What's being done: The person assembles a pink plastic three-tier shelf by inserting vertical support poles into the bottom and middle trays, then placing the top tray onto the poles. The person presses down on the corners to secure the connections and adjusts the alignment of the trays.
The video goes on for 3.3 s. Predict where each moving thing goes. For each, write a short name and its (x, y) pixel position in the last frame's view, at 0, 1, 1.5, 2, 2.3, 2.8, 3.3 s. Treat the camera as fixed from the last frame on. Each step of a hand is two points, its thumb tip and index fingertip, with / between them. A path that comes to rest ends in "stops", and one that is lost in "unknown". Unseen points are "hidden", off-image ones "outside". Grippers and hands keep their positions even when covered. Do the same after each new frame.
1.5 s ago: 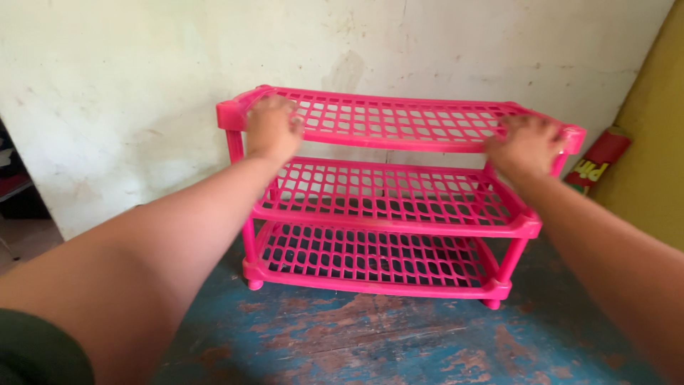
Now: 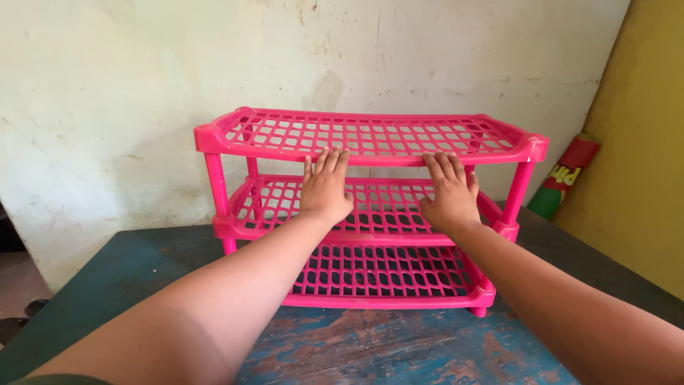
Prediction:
left hand: (344, 193)/(344, 149) (344, 190)/(344, 147) (342, 185)/(343, 148) (309, 178)/(302, 144) (311, 182)/(302, 146) (315, 182)/(307, 141) (326, 189)/(315, 143)
right hand: (426, 201)/(428, 154) (427, 198)/(425, 153) (420, 187)/(419, 151) (454, 168)/(462, 148) (454, 161)/(455, 145) (454, 185)/(459, 148) (441, 197)/(447, 159)

